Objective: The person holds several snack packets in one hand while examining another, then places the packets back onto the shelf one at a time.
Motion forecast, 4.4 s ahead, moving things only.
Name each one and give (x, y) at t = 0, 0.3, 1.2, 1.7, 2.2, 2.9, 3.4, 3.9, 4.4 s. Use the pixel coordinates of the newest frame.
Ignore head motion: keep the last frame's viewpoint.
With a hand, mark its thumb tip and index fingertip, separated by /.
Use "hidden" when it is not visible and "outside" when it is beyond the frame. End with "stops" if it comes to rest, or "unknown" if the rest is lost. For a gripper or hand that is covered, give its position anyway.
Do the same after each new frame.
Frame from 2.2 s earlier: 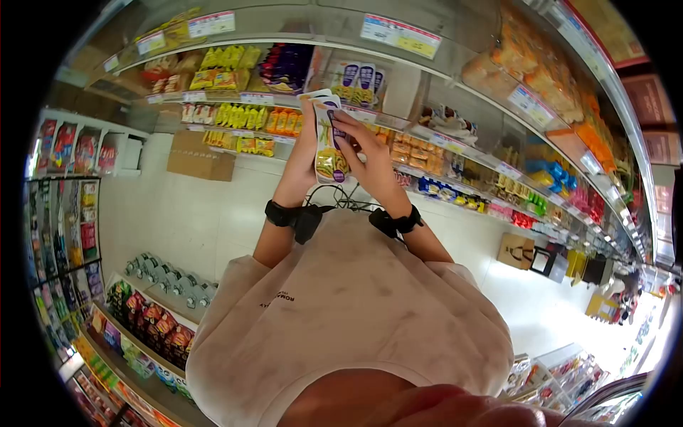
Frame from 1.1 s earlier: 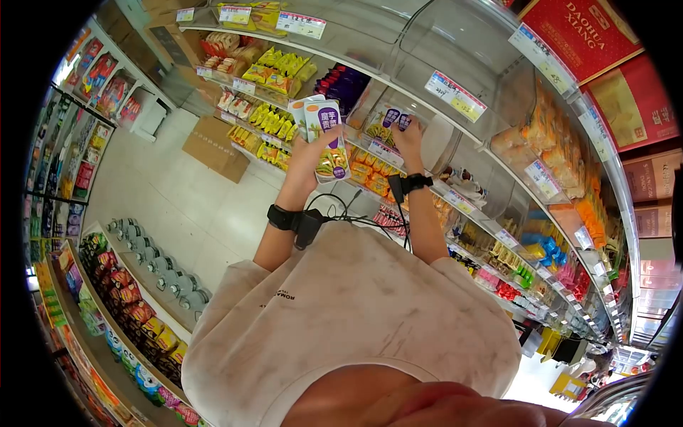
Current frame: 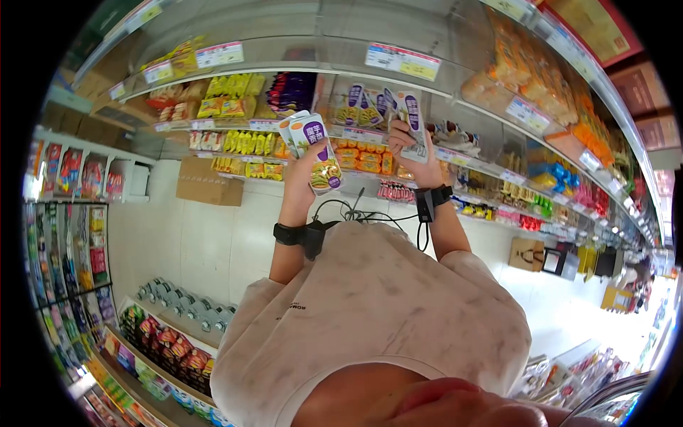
stack of purple-and-white snack packets: (313, 152) (336, 149) (357, 154) (335, 152) (321, 144) (328, 150) (340, 143) (308, 140) (254, 165)
purple-and-white snack packet: (393, 113) (411, 120) (384, 164) hidden hidden hidden hidden hidden hidden
purple-and-white snack packet: (412, 126) (435, 144) (405, 123) (420, 129) (365, 139) (423, 130) (352, 156) hidden hidden
left hand: (324, 141)/(323, 138) (347, 142)/(347, 136) (363, 143)/(357, 131) (330, 142)/(321, 132) (320, 135)/(311, 127) (322, 134)/(330, 125) (353, 133)/(348, 123) (333, 145)/(314, 130) (264, 159)/(249, 156)
right hand: (414, 120)/(403, 120) (432, 131)/(421, 131) (410, 132)/(400, 129) (423, 136)/(411, 135) (374, 149)/(374, 156) (421, 139)/(421, 150) (362, 155)/(366, 157) (336, 140)/(315, 143) (352, 107)/(357, 95)

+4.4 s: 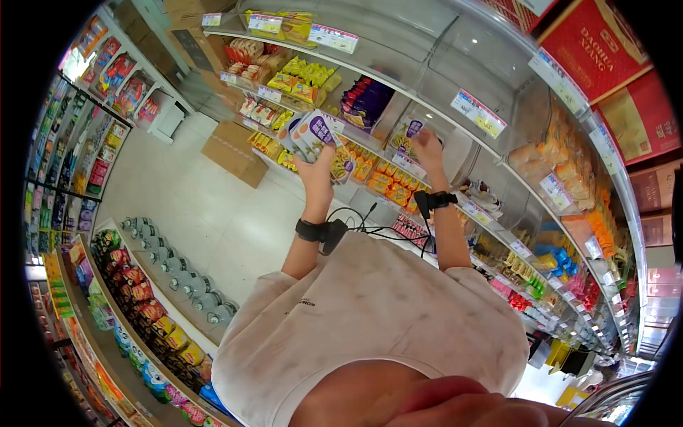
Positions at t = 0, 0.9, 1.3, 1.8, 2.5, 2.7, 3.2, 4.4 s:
stack of purple-and-white snack packets: (319, 145) (292, 165) (341, 170) (411, 193) (416, 178) (385, 154) (343, 120) (427, 158)
purple-and-white snack packet: (411, 137) (427, 135) (433, 172) (476, 200) (424, 182) hidden hidden hidden
purple-and-white snack packet: hidden hidden hidden hidden hidden hidden (415, 139) (438, 168)
left hand: (332, 144)/(317, 136) (298, 164)/(293, 157) (347, 170)/(345, 161) (425, 192)/(417, 177) (428, 182)/(420, 167) (397, 154)/(388, 142) (355, 120)/(348, 110) (444, 169)/(439, 157)
right hand: (411, 137)/(419, 129) (431, 141)/(439, 134) (451, 177)/(425, 172) (486, 206)/(470, 188) (452, 200)/(457, 181) (428, 162)/(428, 151) (404, 142)/(419, 132) (449, 180)/(439, 164)

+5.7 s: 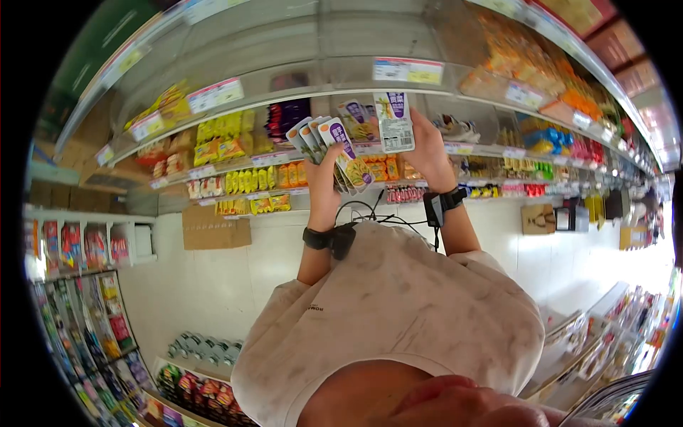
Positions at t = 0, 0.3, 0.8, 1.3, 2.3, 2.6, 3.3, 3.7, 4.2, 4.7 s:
stack of purple-and-white snack packets: (333, 152) (395, 153) (440, 161) (471, 165) (443, 159) (442, 161) (441, 159) (366, 160) (327, 170) (326, 170)
purple-and-white snack packet: (395, 122) (446, 136) (506, 159) (548, 187) (525, 180) (521, 182) (516, 170) (429, 123) (399, 99) (398, 95)
left hand: (339, 145)/(325, 137) (405, 149)/(389, 139) (451, 156)/(434, 142) (482, 162)/(466, 144) (453, 151)/(438, 135) (451, 154)/(439, 140) (450, 156)/(437, 139) (371, 152)/(360, 142) (331, 165)/(321, 155) (331, 166)/(321, 154)
right hand: (410, 113)/(389, 104) (467, 135)/(442, 124) (529, 164)/(510, 143) (570, 198)/(557, 173) (540, 178)/(537, 165) (538, 183)/(534, 168) (524, 173)/(528, 158) (432, 128)/(436, 116) (404, 88)/(404, 75) (401, 80)/(398, 69)

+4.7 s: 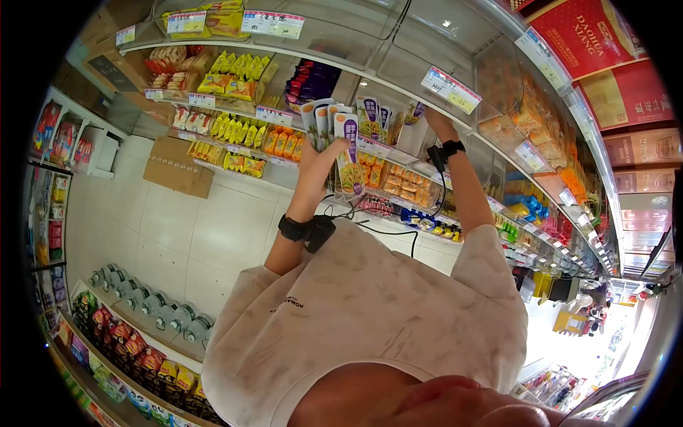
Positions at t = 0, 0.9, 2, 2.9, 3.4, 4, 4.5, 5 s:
stack of purple-and-white snack packets: (337, 143) (322, 150) (406, 164) (284, 136) (365, 146) (440, 184) (403, 152) (314, 137)
purple-and-white snack packet: hidden (384, 113) (432, 177) hidden hidden hidden hidden hidden
purple-and-white snack packet: hidden hidden hidden (380, 121) (450, 164) (515, 232) (427, 163) hidden
left hand: (346, 141)/(338, 127) (331, 148)/(325, 133) (407, 156)/(415, 152) (280, 127)/(268, 118) (367, 136)/(357, 124) (447, 175)/(440, 167) (416, 155)/(404, 139) (315, 125)/(321, 122)
right hand: (425, 100)/(427, 90) (392, 114)/(382, 107) (428, 191)/(439, 172) (364, 123)/(371, 116) (449, 168)/(443, 153) (523, 233)/(507, 212) (432, 168)/(434, 157) (378, 124)/(369, 116)

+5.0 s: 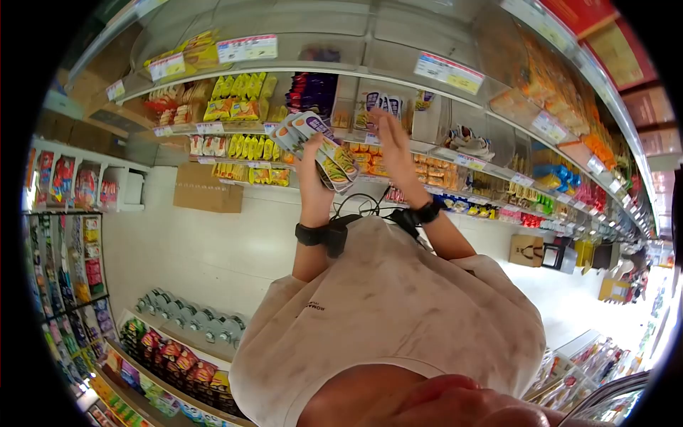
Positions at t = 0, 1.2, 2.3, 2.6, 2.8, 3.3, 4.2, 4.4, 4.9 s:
stack of purple-and-white snack packets: (318, 149) (407, 157) (411, 150) (366, 145) (328, 147) (287, 155) (409, 155) (435, 164) (441, 162)
purple-and-white snack packet: hidden (480, 161) (442, 162) (382, 145) (341, 145) hidden hidden hidden hidden
purple-and-white snack packet: hidden hidden hidden hidden hidden (389, 111) (489, 163) (505, 180) (459, 166)
left hand: (315, 138)/(323, 131) (419, 147)/(414, 143) (430, 151)/(416, 134) (387, 143)/(372, 127) (343, 144)/(327, 131) (290, 149)/(280, 142) (420, 153)/(407, 136) (446, 161)/(435, 146) (456, 164)/(445, 144)
right hand: (382, 121)/(373, 114) (490, 165)/(465, 160) (442, 180)/(449, 158) (396, 164)/(397, 140) (365, 164)/(357, 140) (369, 117)/(382, 113) (486, 165)/(473, 158) (500, 182)/(492, 177) (468, 169)/(460, 172)

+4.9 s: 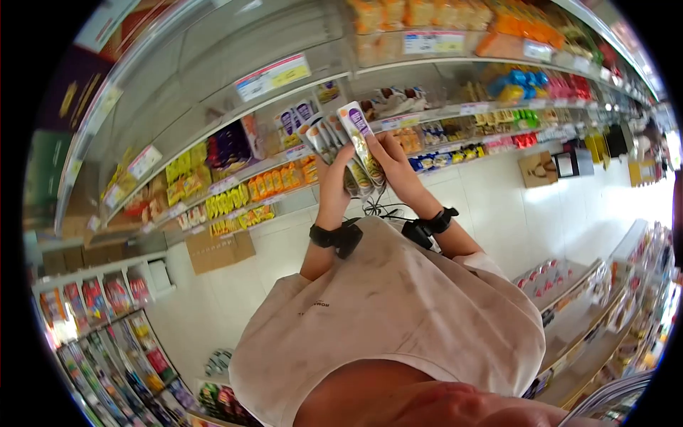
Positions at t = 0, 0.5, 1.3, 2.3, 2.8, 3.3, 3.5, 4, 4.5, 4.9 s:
stack of purple-and-white snack packets: (336, 152) (264, 185) (223, 206) (322, 170) (340, 162) (326, 164) (318, 165) (317, 165) (312, 166) (257, 195)
purple-and-white snack packet: (363, 142) (266, 181) hidden hidden hidden hidden hidden hidden hidden hidden
purple-and-white snack packet: hidden hidden (294, 120) (427, 142) (437, 146) (350, 156) (342, 157) (340, 155) (318, 163) hidden
purple-and-white snack packet: hidden hidden (284, 124) (413, 116) (425, 115) (366, 132) (357, 132) (355, 133) (360, 128) (304, 128)
left hand: (349, 146)/(336, 130) (264, 182)/(267, 168) (220, 205)/(217, 195) (320, 164)/(317, 150) (341, 157)/(334, 144) (333, 158)/(325, 146) (325, 161)/(313, 146) (321, 159)/(316, 146) (313, 161)/(304, 148) (252, 190)/(246, 179)
right hand: (372, 140)/(369, 146) (273, 170)/(263, 158) (281, 130)/(289, 119) (429, 135)/(400, 128) (439, 137)/(412, 129) (380, 138)/(378, 136) (371, 138)/(369, 135) (369, 140)/(370, 133) (372, 132)/(371, 124) (307, 123)/(313, 111)

